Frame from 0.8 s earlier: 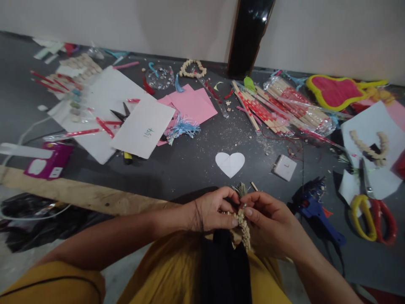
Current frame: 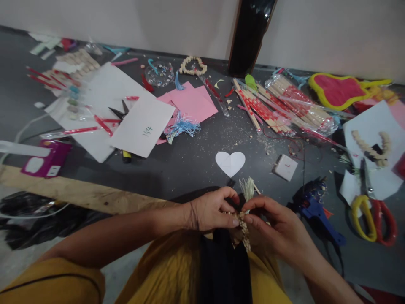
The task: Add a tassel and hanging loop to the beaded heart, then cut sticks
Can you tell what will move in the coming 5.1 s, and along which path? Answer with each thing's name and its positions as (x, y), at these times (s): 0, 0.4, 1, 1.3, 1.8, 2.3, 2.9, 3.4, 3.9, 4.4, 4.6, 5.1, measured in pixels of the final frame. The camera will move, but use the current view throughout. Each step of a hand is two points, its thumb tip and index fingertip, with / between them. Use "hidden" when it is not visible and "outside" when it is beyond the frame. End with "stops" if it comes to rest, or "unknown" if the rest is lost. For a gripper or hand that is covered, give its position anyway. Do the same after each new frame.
wooden beaded heart with green tassel: (242, 228) (243, 230) (241, 229) (246, 207) (226, 190) (214, 191) (218, 197) stops
left hand: (247, 226)/(239, 207) (247, 228)/(240, 207) (248, 225)/(240, 207) (246, 214)/(245, 198) (230, 209)/(239, 205) (222, 218)/(232, 210) (212, 212)/(219, 205) (218, 218)/(226, 182) (220, 217)/(227, 183) stops
right hand: (247, 214)/(245, 211) (245, 215)/(243, 211) (275, 205)/(269, 183) (286, 208)/(277, 194) (245, 216)/(243, 214) (235, 222)/(235, 224) (272, 251)/(271, 237) (230, 216)/(228, 212) stops

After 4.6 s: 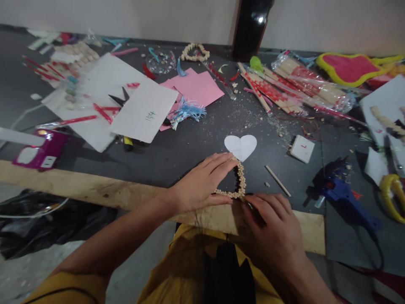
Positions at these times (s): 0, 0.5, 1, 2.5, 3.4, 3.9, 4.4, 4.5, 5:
wooden beaded heart with green tassel: (230, 180) (230, 180) (231, 180) (268, 194) outside (387, 137) (329, 151) (329, 150) (321, 155)
left hand: (237, 203)/(242, 163) (237, 201)/(242, 162) (237, 202)/(241, 162) (246, 205)/(340, 183) (353, 205)/(301, 176) (334, 194)/(300, 176) (294, 188)/(280, 179) (291, 188)/(279, 178) (286, 194)/(272, 178)
right hand: (247, 205)/(244, 200) (246, 204)/(243, 200) (246, 206)/(241, 202) (297, 185)/(277, 158) unknown

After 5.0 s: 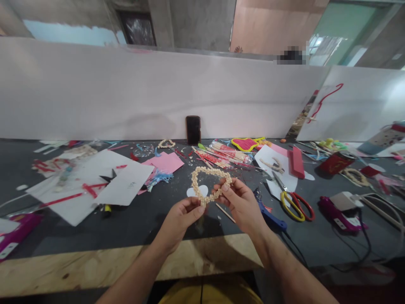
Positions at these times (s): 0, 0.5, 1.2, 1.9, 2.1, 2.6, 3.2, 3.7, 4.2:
wooden beaded heart with green tassel: (210, 183) (214, 179) (205, 182) (204, 185) (203, 186) (201, 188) (189, 197) (177, 197) (168, 191)
left hand: (204, 206)/(203, 203) (200, 209)/(201, 197) (202, 209)/(191, 189) (199, 212)/(191, 190) (191, 217)/(190, 188) (169, 180)/(164, 170) (182, 201)/(184, 187) (167, 202)/(170, 190) (158, 195)/(160, 185)
right hand: (223, 186)/(223, 182) (225, 182)/(224, 178) (216, 184)/(216, 179) (214, 187)/(214, 183) (215, 186)/(215, 183) (211, 187)/(212, 185) (188, 199)/(188, 189) (205, 186)/(207, 190) (180, 222)/(178, 231)

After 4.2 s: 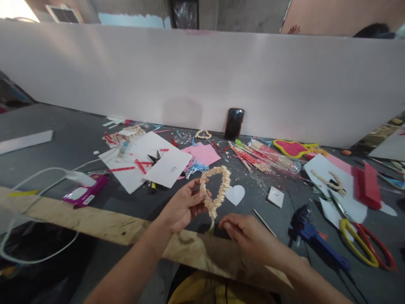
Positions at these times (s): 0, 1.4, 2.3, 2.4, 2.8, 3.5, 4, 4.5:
wooden beaded heart with green tassel: (215, 189) (209, 184) (228, 204) (230, 203) (236, 211) (240, 220) (233, 216) (239, 229)
left hand: (207, 191)/(206, 180) (202, 187)/(199, 179) (224, 210)/(215, 192) (227, 210)/(218, 192) (230, 217)/(223, 199) (233, 227)/(228, 206) (222, 219)/(221, 205) (230, 229)/(237, 217)
right hand: (225, 224)/(221, 233) (231, 215)/(228, 217) (238, 211)/(232, 206) (237, 211)/(235, 211) (279, 172)/(274, 175) (244, 193)/(241, 197) (304, 156)/(311, 162) (251, 225)/(235, 205)

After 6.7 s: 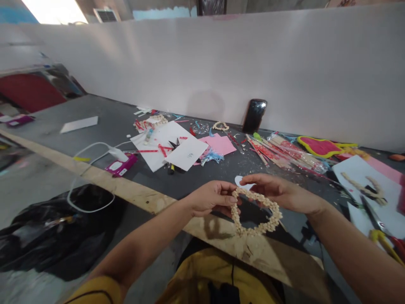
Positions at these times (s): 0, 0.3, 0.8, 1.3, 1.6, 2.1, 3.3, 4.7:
wooden beaded heart with green tassel: (255, 213) (238, 195) (234, 179) (238, 183) (240, 183) (235, 194) (234, 202) (233, 202)
left hand: (241, 202)/(244, 195) (231, 190)/(227, 186) (226, 180)/(223, 177) (232, 187)/(226, 183) (236, 191)/(228, 185) (232, 194)/(228, 188) (229, 212)/(246, 208) (228, 211)/(245, 207)
right hand: (261, 200)/(242, 182) (260, 192)/(251, 185) (240, 212)/(240, 199) (252, 205)/(251, 204) (255, 202)/(254, 201) (242, 227)/(245, 211) (237, 219)/(238, 222) (236, 217)/(239, 222)

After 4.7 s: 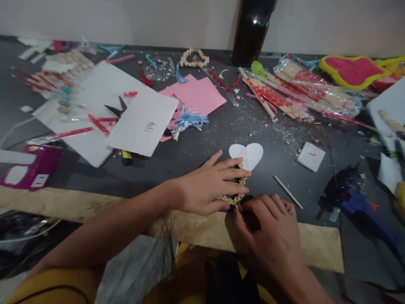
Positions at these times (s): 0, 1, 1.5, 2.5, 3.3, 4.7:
left hand: (227, 205)/(253, 199) (228, 201)/(246, 194) (228, 201)/(244, 196) (228, 201)/(243, 198) (228, 202)/(243, 199) (219, 206)/(212, 166)
right hand: (239, 208)/(244, 212) (240, 212)/(240, 210) (238, 210)/(240, 213) (239, 211)/(235, 209) (241, 212)/(239, 211) (267, 182)/(255, 166)

